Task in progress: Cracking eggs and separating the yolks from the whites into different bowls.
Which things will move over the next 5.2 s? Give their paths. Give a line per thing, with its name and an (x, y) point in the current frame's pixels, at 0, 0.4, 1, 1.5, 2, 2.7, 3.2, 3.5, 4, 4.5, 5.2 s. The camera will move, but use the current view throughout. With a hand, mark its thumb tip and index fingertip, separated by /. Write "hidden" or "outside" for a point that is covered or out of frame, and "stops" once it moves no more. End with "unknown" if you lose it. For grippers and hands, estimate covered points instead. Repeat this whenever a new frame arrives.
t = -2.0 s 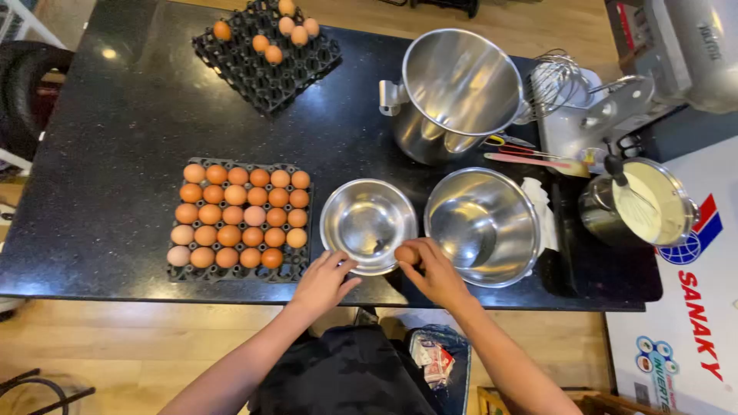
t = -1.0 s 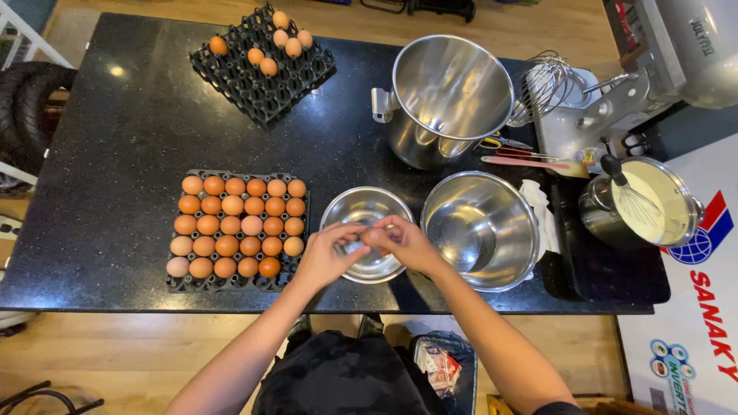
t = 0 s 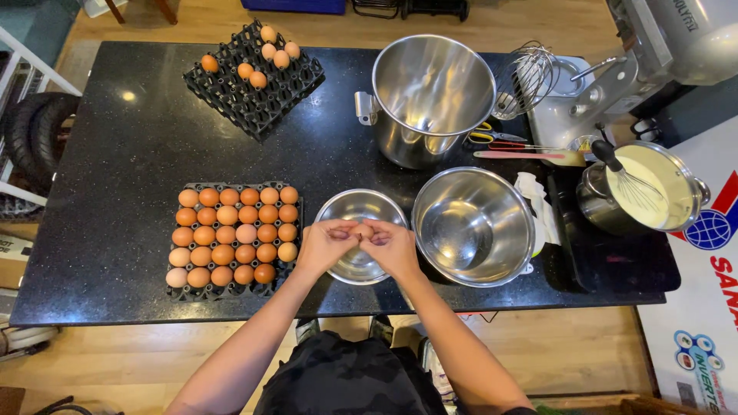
brown egg: (362, 232) (362, 235) (362, 226) (366, 222) (363, 220) (361, 218) (367, 213) (363, 210) (357, 211) (360, 215) (384, 219)
left hand: (357, 240)/(355, 222) (359, 241)/(356, 226) (345, 227)/(353, 212) (353, 225)/(359, 208) (352, 227)/(356, 211) (349, 223)/(356, 208) (346, 215)/(351, 201) (354, 219)/(356, 202) (342, 217)/(344, 200) (344, 216)/(350, 200) (344, 235)/(349, 211)
right hand: (362, 241)/(366, 221) (365, 244)/(369, 224) (377, 231)/(370, 215) (382, 227)/(378, 209) (375, 227)/(373, 204) (380, 215)/(370, 210) (388, 209)/(377, 202) (374, 205)/(371, 196) (383, 214)/(380, 204) (377, 210)/(369, 205) (404, 212)/(390, 206)

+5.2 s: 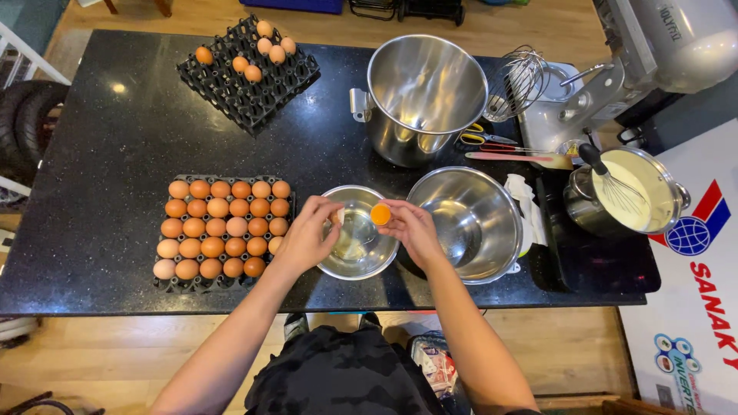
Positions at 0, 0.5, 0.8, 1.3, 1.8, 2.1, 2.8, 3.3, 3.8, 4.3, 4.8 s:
brown egg: (376, 214) (430, 225) (368, 213) (411, 229) (488, 365) hidden hidden hidden hidden hidden hidden
light brown egg: (276, 244) (276, 244) (276, 244) (276, 244) (276, 244) (282, 246) (356, 254) (372, 247) (357, 245) (356, 234) (353, 234)
left hand: (337, 229)/(342, 205) (332, 238)/(343, 222) (338, 221)/(339, 201) (386, 217)/(394, 197) (421, 258)/(426, 241) (312, 249)/(313, 228) (357, 264)/(338, 236) (329, 260)/(321, 243) (347, 248)/(352, 230) (350, 243)/(349, 226) (351, 241)/(349, 225)
right hand: (396, 208)/(383, 203) (433, 218)/(435, 215) (402, 213)/(403, 204) (425, 230)/(411, 222) (507, 373)/(497, 372) (510, 339)/(518, 336) (357, 266)/(356, 240) (368, 256)/(369, 233) (360, 244)/(358, 234) (351, 242)/(355, 225) (353, 243)/(357, 224)

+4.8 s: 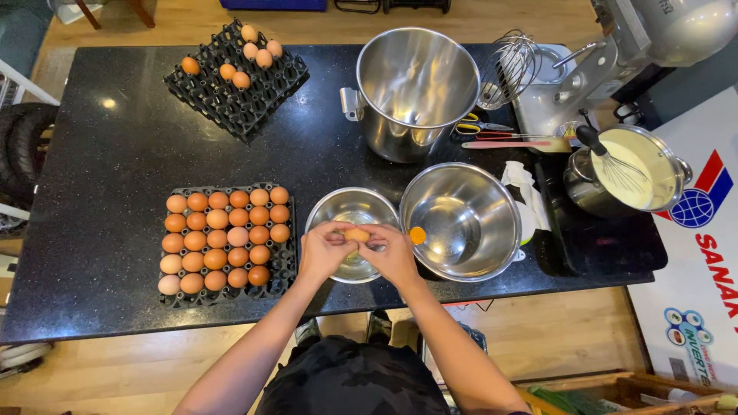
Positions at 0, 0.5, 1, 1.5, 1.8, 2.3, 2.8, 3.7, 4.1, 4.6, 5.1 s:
light brown egg: (357, 235) (364, 233) (365, 229) (359, 227) (360, 220) (360, 218) (364, 211) (357, 213) (357, 216) (359, 213) (367, 213)
left hand: (356, 243)/(352, 227) (360, 241)/(358, 225) (365, 238)/(362, 220) (347, 233)/(350, 218) (341, 228)/(346, 213) (346, 222)/(350, 206) (355, 218)/(364, 197) (345, 222)/(346, 204) (338, 219)/(343, 203) (350, 218)/(352, 198) (346, 218)/(347, 201)
right hand: (359, 245)/(360, 225) (365, 242)/(366, 223) (366, 238)/(369, 218) (367, 231)/(366, 213) (380, 217)/(376, 205) (373, 227)/(372, 210) (375, 224)/(377, 206) (370, 221)/(367, 199) (374, 231)/(371, 210) (373, 224)/(371, 205) (384, 221)/(380, 201)

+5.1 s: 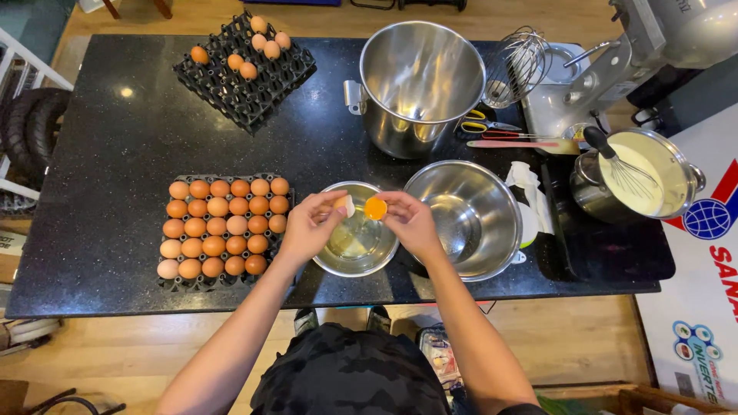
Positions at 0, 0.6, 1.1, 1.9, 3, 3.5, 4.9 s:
light brown egg: (364, 207) (342, 220) (323, 239) (325, 230) (368, 204) (432, 196) (464, 230)
left hand: (343, 211)/(345, 194) (325, 216)/(325, 201) (309, 225)/(309, 212) (303, 224)/(302, 211) (306, 206)/(308, 194) (312, 207)/(312, 193) (453, 226)/(448, 204)
right hand: (382, 217)/(379, 196) (359, 231)/(351, 216) (336, 248)/(321, 238) (335, 248)/(327, 225) (376, 221)/(374, 194) (431, 211)/(433, 183) (454, 237)/(467, 217)

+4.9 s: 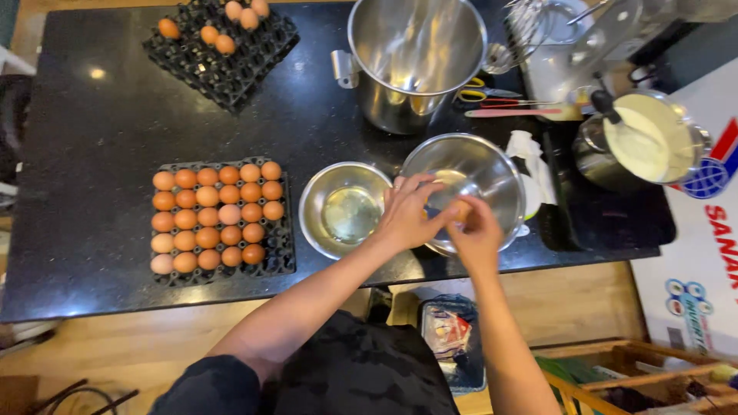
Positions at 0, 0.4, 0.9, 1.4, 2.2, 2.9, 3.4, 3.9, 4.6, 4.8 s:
brown egg: (273, 210) (260, 207) (347, 232) (376, 231) (348, 212) (346, 208) (347, 199) (346, 188) stops
left hand: (447, 209)/(440, 186) (253, 218)/(259, 195) (346, 247)/(343, 227) (321, 234)/(311, 218) (338, 224)/(336, 202) (336, 216)/(334, 201) (330, 211)/(334, 193) (323, 201)/(325, 181) (323, 200)/(327, 180) (326, 198)/(331, 178)
right hand: (448, 219)/(461, 197) (483, 310)/(521, 298) (358, 260)/(361, 230) (370, 246)/(365, 221) (341, 223)/(346, 204) (339, 220)/(346, 200) (353, 210)/(350, 188) (365, 191)/(364, 174) (359, 189)/(353, 184) (361, 186)/(352, 185)

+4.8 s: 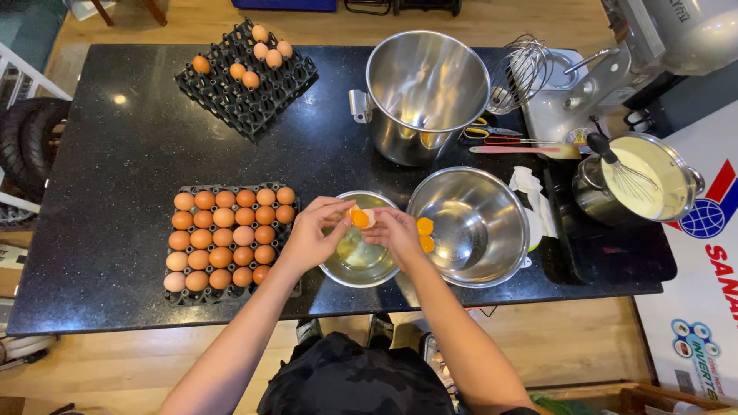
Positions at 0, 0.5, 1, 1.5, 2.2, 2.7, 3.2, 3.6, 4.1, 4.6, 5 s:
brown egg: (361, 218) (368, 208) (368, 209) (358, 210) (356, 209) (361, 211) (355, 214) (348, 224) (342, 233) (324, 244) (325, 239)
left hand: (348, 221)/(354, 203) (350, 197)/(358, 175) (355, 219)/(356, 200) (346, 220)/(344, 200) (343, 213)/(344, 192) (334, 213)/(333, 193) (324, 220)/(323, 202) (314, 225)/(314, 207) (314, 230)/(313, 213) (302, 230)/(300, 213) (305, 229)/(302, 211)
right hand: (379, 213)/(370, 211) (388, 207)/(376, 207) (386, 200)/(379, 203) (371, 199)/(376, 204) (374, 204)/(362, 201) (381, 201)/(373, 210) (375, 203)/(369, 210) (357, 213)/(357, 221) (347, 224)/(352, 229) (323, 242)/(332, 246) (325, 232)/(331, 234)

